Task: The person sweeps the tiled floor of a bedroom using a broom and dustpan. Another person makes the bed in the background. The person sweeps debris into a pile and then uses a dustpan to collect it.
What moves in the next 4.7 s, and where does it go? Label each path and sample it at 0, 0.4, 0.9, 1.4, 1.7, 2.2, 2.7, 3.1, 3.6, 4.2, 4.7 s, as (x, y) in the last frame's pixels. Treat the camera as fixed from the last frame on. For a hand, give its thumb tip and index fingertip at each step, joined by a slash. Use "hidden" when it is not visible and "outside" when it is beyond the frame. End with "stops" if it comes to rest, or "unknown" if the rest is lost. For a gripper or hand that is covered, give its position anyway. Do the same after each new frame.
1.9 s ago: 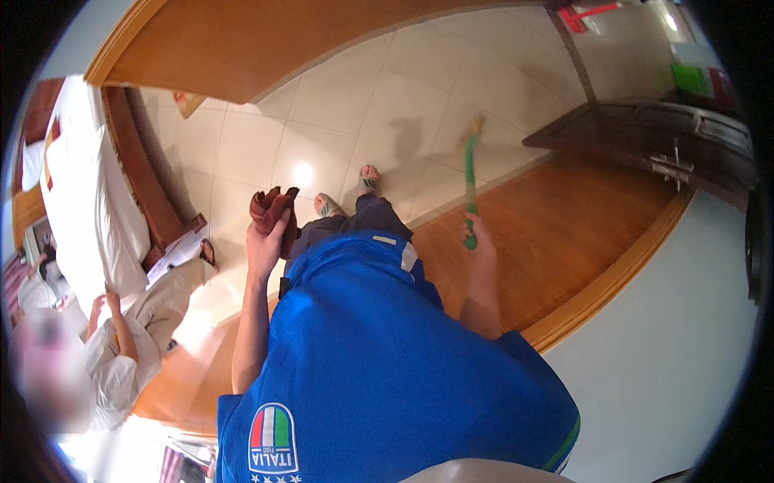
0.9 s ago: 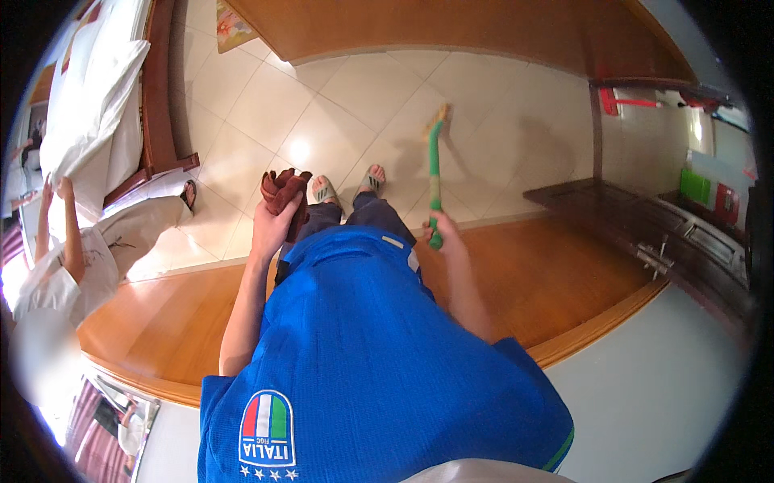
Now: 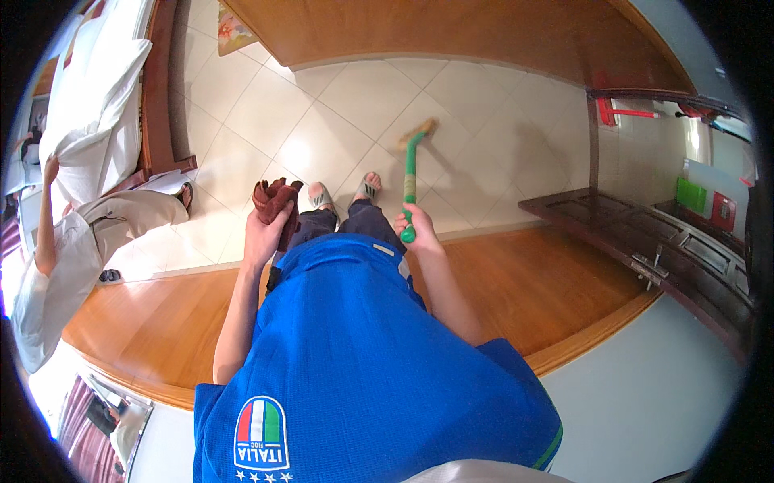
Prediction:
green-handled straw broom: (411, 169) (373, 129) (367, 171) (370, 139) (363, 170) (343, 177) (360, 179) (395, 107) (377, 123) (352, 152) (409, 109)
crumpled brown cloth: (277, 202) (277, 199) (276, 203) (274, 200) (285, 196) (261, 206) (307, 229) (299, 216) (282, 217) (270, 255) (289, 222)
left hand: (290, 206)/(289, 197) (290, 203)/(288, 196) (288, 204)/(286, 196) (287, 202)/(287, 196) (295, 199)/(295, 191) (264, 195)/(261, 192) (309, 220)/(300, 219) (304, 211)/(295, 207) (287, 212)/(282, 206) (273, 249)/(270, 246) (295, 216)/(290, 212)
right hand: (405, 201)/(405, 210) (380, 154)/(382, 160) (383, 202)/(382, 214) (380, 169)/(378, 177) (401, 225)/(400, 217) (406, 202)/(391, 180) (400, 175)/(391, 175) (445, 112)/(436, 103) (429, 164)/(424, 138) (392, 159)/(389, 157) (461, 131)/(455, 128)

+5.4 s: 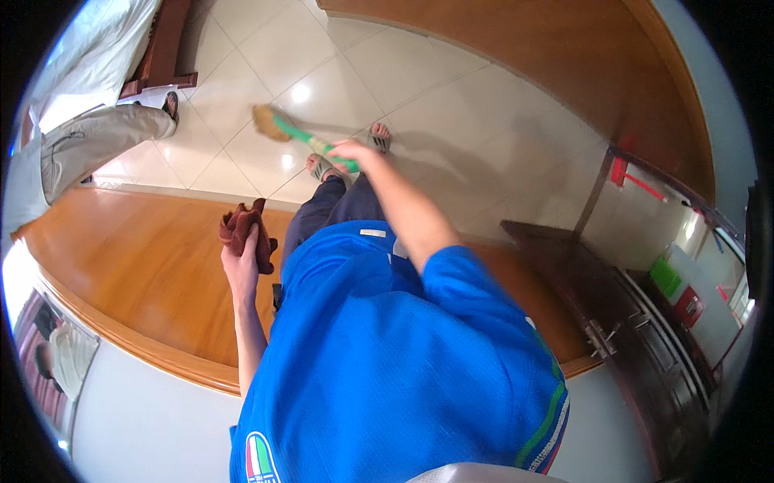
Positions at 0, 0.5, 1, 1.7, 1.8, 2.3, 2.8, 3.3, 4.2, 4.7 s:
green-handled straw broom: (302, 136) (392, 105) (274, 183) (397, 135) (397, 141) (362, 241) (344, 184) (374, 140) (398, 175) (423, 271)
crumpled brown cloth: (247, 231) (258, 197) (236, 214) (243, 164) (242, 162) (265, 108) (225, 77) (204, 78) (267, 126) (388, 201)
left hand: (253, 225)/(246, 213) (269, 195)/(267, 184) (242, 212)/(241, 203) (253, 167)/(251, 145) (258, 163)/(258, 142) (274, 117)/(280, 104) (233, 82)/(239, 68) (209, 80)/(215, 69) (279, 136)/(283, 120) (394, 215)/(398, 196)
right hand: (329, 152)/(330, 153) (419, 161)/(422, 140) (312, 197)/(303, 182) (411, 196)/(417, 180) (410, 203)/(416, 190) (324, 279)/(319, 282) (322, 190)/(318, 192) (345, 182)/(340, 184) (366, 202)/(363, 202) (373, 287)/(376, 279)

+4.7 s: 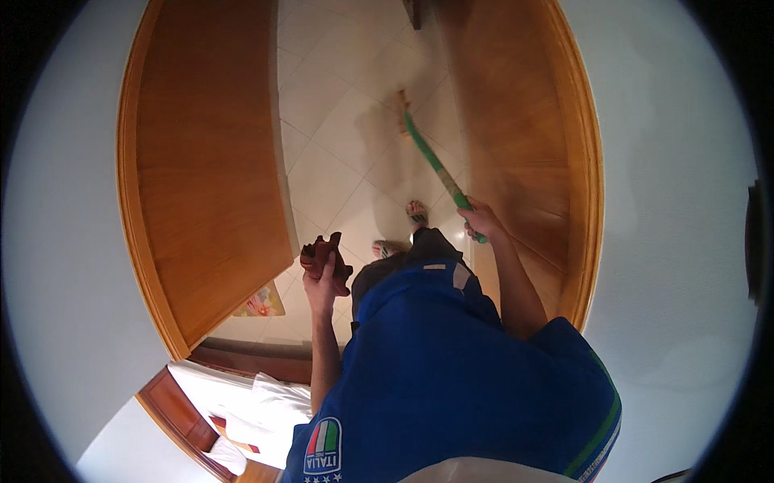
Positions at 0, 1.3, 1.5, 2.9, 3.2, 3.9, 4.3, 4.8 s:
green-handled straw broom: (433, 159) (415, 61) (370, 80) (323, 50) outside (342, 0) outside (315, 6)
crumpled brown cloth: (325, 261) (256, 142) (271, 127) (273, 86) (254, 87) (293, 4) (277, 21) (262, 32)
left hand: (331, 255)/(327, 249) (261, 135)/(262, 136) (277, 116)/(277, 120) (278, 78)/(280, 83) (257, 77)/(260, 83) outside/(298, 7) (277, 14)/(283, 23) (261, 23)/(266, 32)
right hand: (459, 210)/(459, 203) (426, 87)/(430, 88) (401, 97)/(402, 99) (366, 42)/(368, 46) outside outside outside outside

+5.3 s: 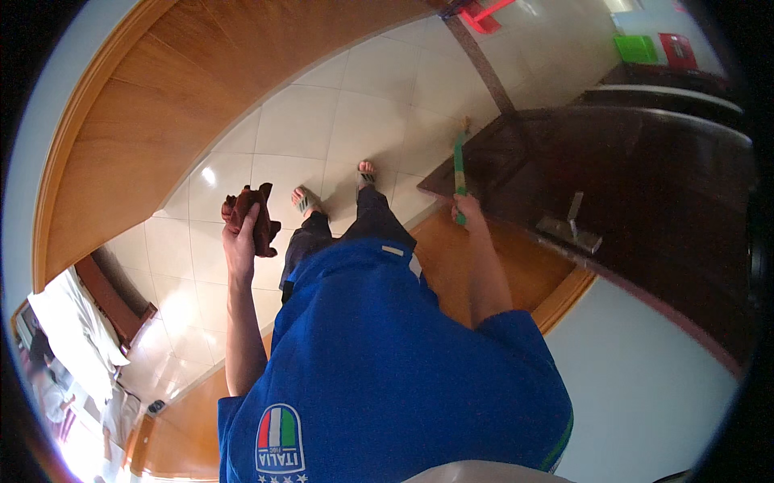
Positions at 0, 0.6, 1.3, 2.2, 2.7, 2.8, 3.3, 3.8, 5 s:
green-handled straw broom: (460, 169) (361, 132) (499, 134) (398, 83) (497, 41) (479, 34) (368, 76) (394, 65) (308, 100)
crumpled brown cloth: (250, 214) (282, 199) (277, 192) (314, 140) (325, 148) (316, 163) (328, 132) (318, 150) (321, 158)
left hand: (253, 206)/(253, 201) (291, 194)/(287, 189) (282, 187)/(279, 186) (322, 126)/(313, 133) (337, 142)/(323, 146) (327, 152)/(313, 157) (341, 126)/(326, 127) (328, 136)/(318, 139) (331, 145)/(327, 148)
right hand: (456, 194)/(455, 195) (373, 167)/(372, 163) (496, 149)/(496, 155) (443, 116)/(438, 115) (495, 61)/(494, 65) (478, 54)/(479, 57) (399, 108)/(394, 96) (458, 88)/(451, 80) (359, 102)/(350, 98)

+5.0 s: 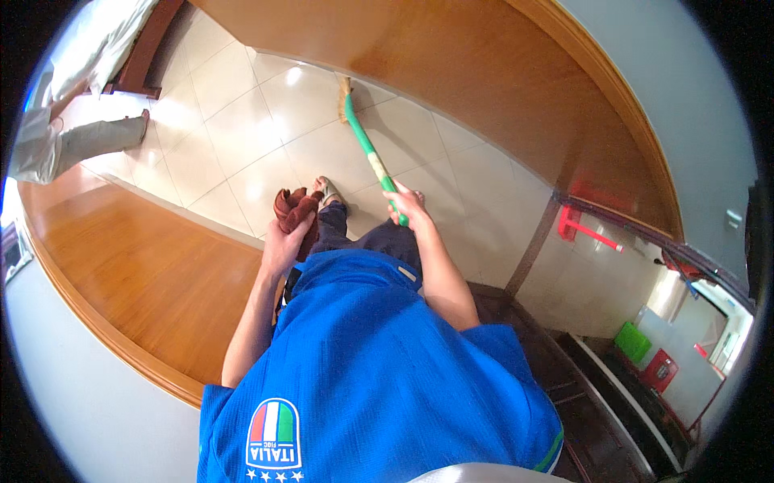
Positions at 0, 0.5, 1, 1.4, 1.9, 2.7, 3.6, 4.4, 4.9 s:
green-handled straw broom: (366, 146) (474, 189) (406, 137) (439, 165) (389, 151) (442, 256) (486, 213) (449, 282) (547, 277)
crumpled brown cloth: (296, 213) (295, 241) (271, 249) (267, 248) (269, 248) (269, 253) (246, 240) (234, 222) (242, 235)
left hand: (310, 215)/(311, 209) (310, 240)/(308, 226) (285, 247)/(284, 234) (279, 244)/(278, 233) (281, 247)/(281, 232) (277, 263)/(278, 243) (255, 251)/(255, 231) (242, 226)/(247, 211) (248, 245)/(248, 229)
right hand: (389, 195)/(391, 181) (466, 226)/(468, 224) (419, 175)/(420, 174) (434, 202)/(437, 199) (406, 205)/(406, 200) (449, 322)/(448, 306) (442, 241)/(458, 239) (408, 320)/(414, 313) (515, 288)/(516, 291)

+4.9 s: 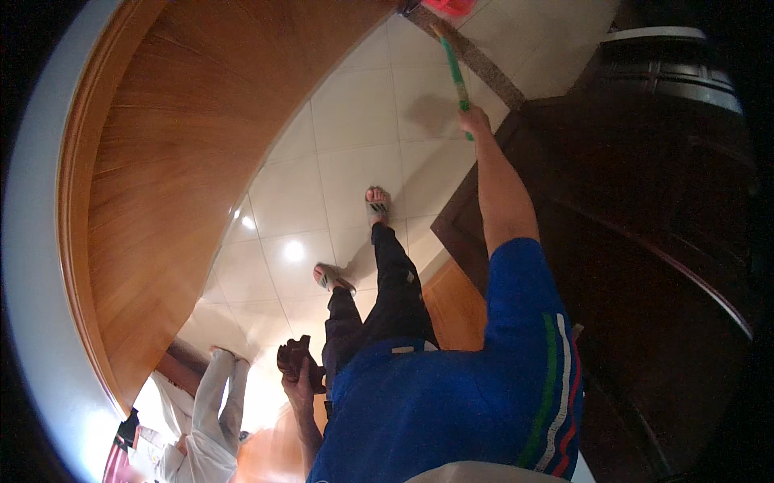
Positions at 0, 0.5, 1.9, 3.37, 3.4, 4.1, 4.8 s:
green-handled straw broom: (458, 80) (345, 202) (389, 181) (448, 132) (448, 140) (352, 260) (433, 200)
crumpled brown cloth: (299, 361) (300, 367) (293, 361) (299, 359) (300, 359) (288, 368) (298, 381)
left hand: (305, 361)/(299, 354) (304, 366)/(298, 357) (298, 362)/(292, 353) (304, 360)/(290, 350) (306, 362)/(291, 351) (293, 369)/(288, 358) (304, 385)/(294, 374)
right hand: (458, 120)/(464, 117) (368, 255)/(372, 235) (397, 224)/(403, 224) (443, 168)/(445, 170) (440, 178)/(442, 180) (387, 292)/(388, 280) (431, 238)/(434, 234)

